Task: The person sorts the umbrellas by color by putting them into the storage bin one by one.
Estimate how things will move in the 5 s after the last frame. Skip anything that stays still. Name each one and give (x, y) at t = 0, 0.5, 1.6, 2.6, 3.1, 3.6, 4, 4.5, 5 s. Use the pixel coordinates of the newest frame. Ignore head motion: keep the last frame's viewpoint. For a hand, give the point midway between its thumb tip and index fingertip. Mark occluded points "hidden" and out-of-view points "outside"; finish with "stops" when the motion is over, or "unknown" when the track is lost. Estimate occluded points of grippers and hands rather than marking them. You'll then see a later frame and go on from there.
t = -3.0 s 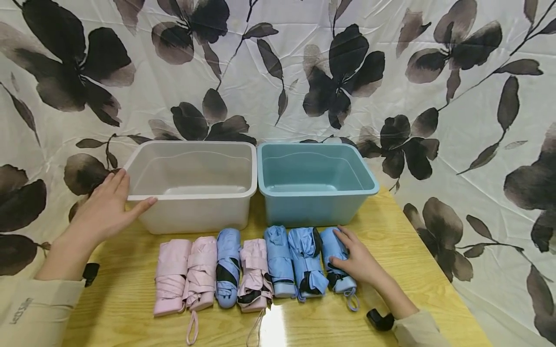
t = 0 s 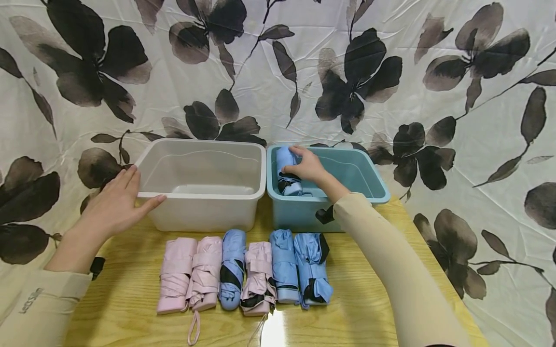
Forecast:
blue folded umbrella: (288, 171) (283, 181) (286, 189) stops
crumpled blue folded umbrella: (313, 269) (313, 269) (313, 269) (313, 269) (313, 269) (313, 269) (312, 268) (317, 266) (327, 248)
right hand: (278, 157) (272, 175) (270, 175) (320, 203) (307, 248) (298, 251) (301, 250) (308, 248) (323, 231)

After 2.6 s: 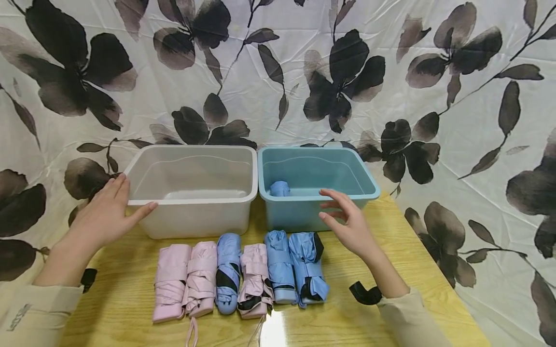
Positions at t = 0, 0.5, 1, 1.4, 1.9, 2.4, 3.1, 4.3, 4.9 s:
crumpled blue folded umbrella: (308, 267) (308, 267) (308, 267) (306, 267) (310, 265) (320, 246) (331, 195) (311, 174) (301, 185)
right hand: (311, 202) (300, 248) (292, 251) (294, 250) (302, 247) (315, 230) (328, 183) (299, 163) (288, 179)

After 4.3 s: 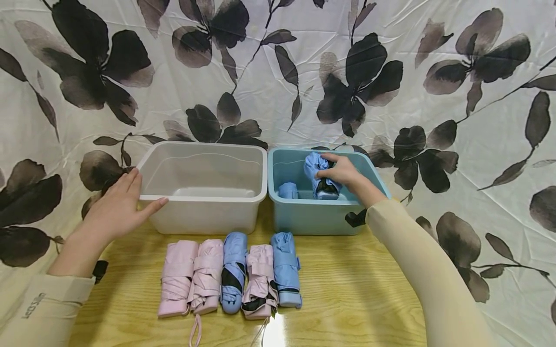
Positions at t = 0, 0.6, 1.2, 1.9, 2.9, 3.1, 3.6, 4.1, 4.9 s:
crumpled blue folded umbrella: (321, 176) (311, 187) (300, 192) (304, 192) stops
right hand: (310, 165) (298, 181) (294, 188) (297, 176) (291, 229) (282, 241) (271, 248) (272, 248) (280, 249)

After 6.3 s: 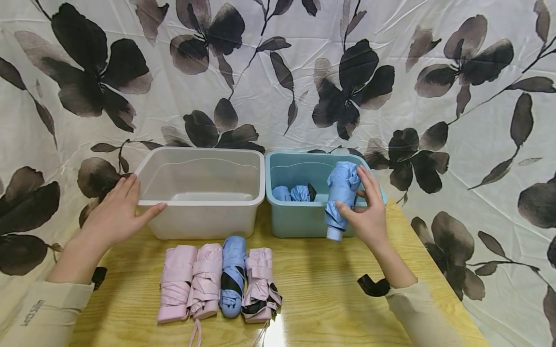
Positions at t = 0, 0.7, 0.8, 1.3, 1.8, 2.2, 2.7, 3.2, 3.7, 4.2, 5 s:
blue folded umbrella: (341, 200) (348, 167) (346, 165) (332, 178) (325, 189) (322, 190) stops
right hand: (338, 185) (344, 150) (341, 150) (323, 166) (313, 183) (311, 187) (310, 193) (309, 188) (309, 174) (304, 183) (262, 252)

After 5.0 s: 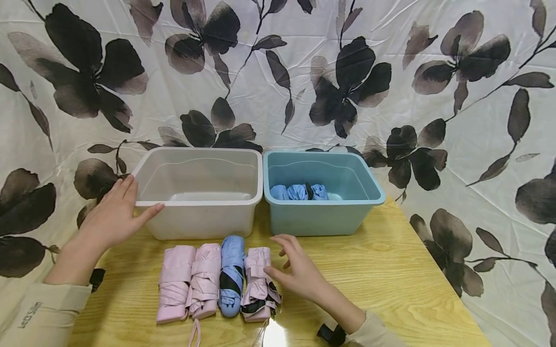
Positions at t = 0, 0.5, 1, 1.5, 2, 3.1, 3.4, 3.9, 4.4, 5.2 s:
pink and black folded umbrella: (258, 283) (258, 283) (257, 283) (259, 284) (260, 272) (244, 166) (232, 161) (220, 171) (212, 182) (210, 192)
right hand: (260, 251) (249, 264) (247, 264) (249, 265) (252, 256) (242, 154) (227, 149) (213, 157) (200, 173) (202, 192)

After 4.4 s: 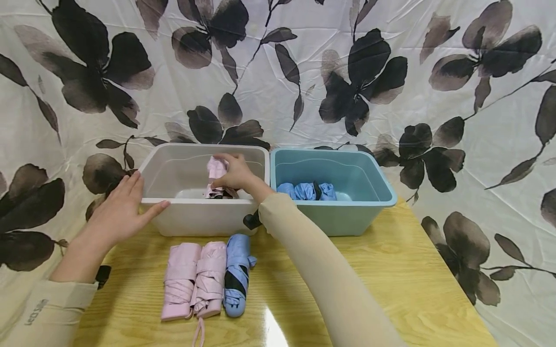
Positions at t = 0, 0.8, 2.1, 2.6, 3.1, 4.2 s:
pink and black folded umbrella: (218, 179) (217, 190) (226, 195) stops
right hand: (207, 171) (208, 190) (204, 176) (223, 173) (241, 212) (222, 262)

